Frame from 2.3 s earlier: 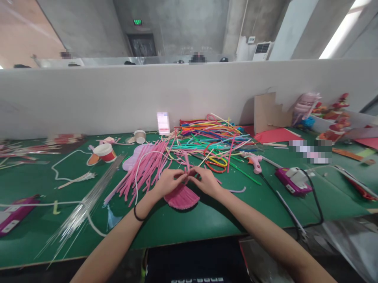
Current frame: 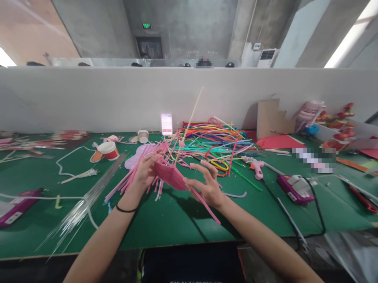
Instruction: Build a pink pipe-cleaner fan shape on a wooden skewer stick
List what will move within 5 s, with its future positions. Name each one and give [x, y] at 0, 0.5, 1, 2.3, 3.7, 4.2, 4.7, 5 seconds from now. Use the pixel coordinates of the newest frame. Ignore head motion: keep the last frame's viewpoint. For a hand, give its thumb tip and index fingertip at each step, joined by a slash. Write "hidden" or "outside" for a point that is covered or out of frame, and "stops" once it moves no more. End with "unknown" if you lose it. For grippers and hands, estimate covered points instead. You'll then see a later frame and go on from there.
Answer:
pink pipe-cleaner fan on wooden skewer: [171, 175] [172, 175] [177, 184] [180, 191] [176, 174] [172, 169] [175, 172] [174, 173]
left hand: [161, 157]/[160, 156] [162, 156]/[161, 157] [170, 162]/[170, 162] [183, 171]/[183, 170] [170, 160]/[168, 161] [159, 157]/[158, 157] [166, 159]/[165, 158] [166, 158]/[167, 159]
right hand: [189, 187]/[185, 183] [191, 178]/[187, 176] [199, 163]/[194, 166] [195, 174]/[196, 176] [202, 163]/[201, 166] [193, 176]/[194, 178] [198, 168]/[194, 166] [194, 172]/[191, 170]

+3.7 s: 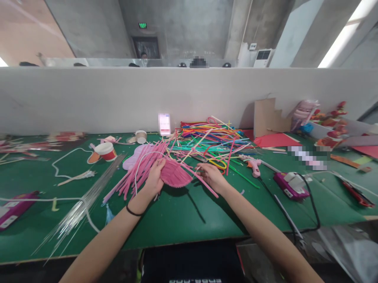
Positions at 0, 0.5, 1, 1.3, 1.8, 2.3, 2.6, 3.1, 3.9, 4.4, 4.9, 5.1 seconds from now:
pink pipe-cleaner fan on wooden skewer: [175, 174] [171, 169] [173, 172] [173, 172] [169, 171] [168, 171] [169, 188] [176, 195] [178, 184] [175, 187] [164, 148] [165, 147]
left hand: [168, 160]/[166, 161] [158, 157]/[156, 157] [164, 158]/[163, 158] [165, 158]/[165, 159] [161, 157]/[161, 159] [159, 155]/[160, 157] [173, 163]/[173, 161] [186, 172]/[184, 170] [181, 170]/[178, 167] [180, 168]/[179, 165] [159, 152]/[159, 147] [165, 164]/[174, 159]
right hand: [200, 162]/[199, 165] [191, 176]/[192, 177] [196, 167]/[193, 165] [193, 171]/[189, 169] [198, 164]/[199, 156] [187, 182]/[186, 178] [194, 172]/[189, 171] [187, 175]/[188, 176] [189, 176]/[187, 176] [185, 182]/[184, 181] [219, 140]/[219, 139] [203, 156]/[199, 155]

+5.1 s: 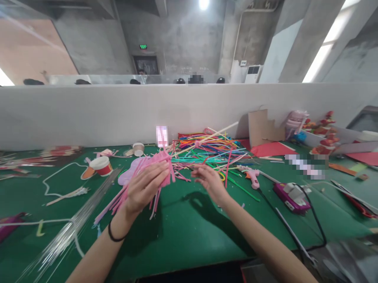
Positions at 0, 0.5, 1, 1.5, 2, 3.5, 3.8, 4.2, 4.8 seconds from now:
pink pipe-cleaner fan on wooden skewer: [162, 163] [182, 174] [178, 180] [169, 174] [166, 175] [167, 173] [158, 170] [164, 171] [165, 171]
left hand: [162, 180]/[171, 175] [172, 182]/[170, 167] [181, 179]/[181, 172] [173, 173]/[172, 167] [168, 171]/[169, 166] unknown
right hand: [201, 170]/[197, 168] [196, 168]/[194, 168] [189, 180]/[189, 172] [192, 177]/[190, 173] [185, 183]/[185, 186] [183, 186]/[182, 187] [183, 185]/[182, 186] [184, 183]/[184, 185] [180, 185]/[181, 191]

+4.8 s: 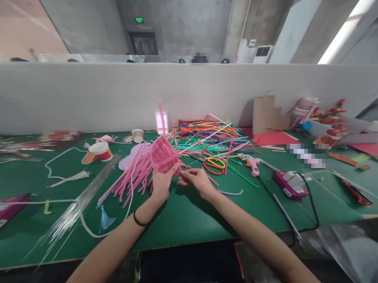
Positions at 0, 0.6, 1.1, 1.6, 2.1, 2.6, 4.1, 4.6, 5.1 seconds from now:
pink pipe-cleaner fan on wooden skewer: [164, 156] [163, 156] [163, 156] [165, 158] [166, 159] [169, 164] [167, 159] [169, 159] [173, 165]
left hand: [178, 165]/[167, 156] [178, 164]/[169, 157] [178, 164]/[172, 158] [177, 163]/[171, 157] [176, 163]/[170, 156] [171, 160]/[170, 156] [174, 161]/[169, 156] [177, 165]/[172, 157] [180, 166]/[176, 156]
right hand: [179, 171]/[180, 176] [180, 171]/[180, 175] [180, 171]/[181, 175] [183, 168]/[182, 171] [184, 167]/[183, 172] [185, 166]/[184, 163] [201, 155]/[210, 149] [182, 157]/[181, 158] [179, 152]/[181, 144]

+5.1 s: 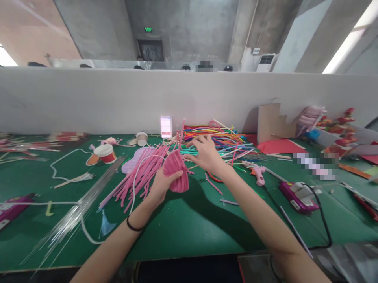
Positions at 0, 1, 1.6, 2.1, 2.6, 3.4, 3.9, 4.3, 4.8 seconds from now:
pink pipe-cleaner fan on wooden skewer: [176, 171] [182, 183] [178, 187] [178, 187] [175, 188] [177, 188] [178, 189] [177, 184] [172, 174]
left hand: [183, 172]/[179, 161] [190, 182]/[191, 171] [187, 178]/[186, 176] [189, 182]/[189, 175] [185, 174]/[185, 175] [187, 175]/[185, 172] [186, 173]/[184, 171] [186, 175]/[184, 172] [176, 166]/[173, 163]
right hand: [183, 157]/[185, 150] [184, 162]/[186, 161] [182, 167]/[188, 166] [182, 165]/[189, 169] [186, 160]/[187, 159] [184, 169]/[181, 168] [184, 166]/[181, 168] [183, 161]/[179, 159] [185, 173]/[181, 169]

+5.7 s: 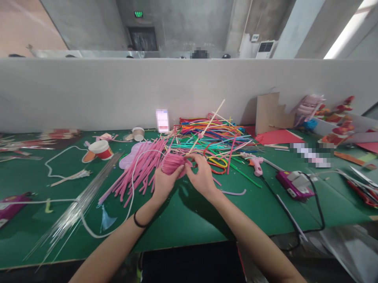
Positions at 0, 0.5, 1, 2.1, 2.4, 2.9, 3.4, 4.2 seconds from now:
pink pipe-cleaner fan on wooden skewer: [174, 164] [172, 160] [176, 160] [185, 192] [185, 192] [187, 194] [188, 168] [195, 160]
left hand: [184, 167]/[179, 164] [173, 164]/[176, 158] [170, 171]/[177, 155] [191, 203]/[187, 182] [192, 203]/[187, 184] [191, 196]/[183, 185] [177, 164]/[178, 159] [196, 152]/[193, 156]
right hand: [188, 165]/[184, 159] [190, 159]/[187, 158] [192, 157]/[194, 150] [188, 180]/[188, 182] [193, 183]/[187, 183] [197, 181]/[198, 166] [201, 161]/[198, 166] [209, 150]/[205, 154]

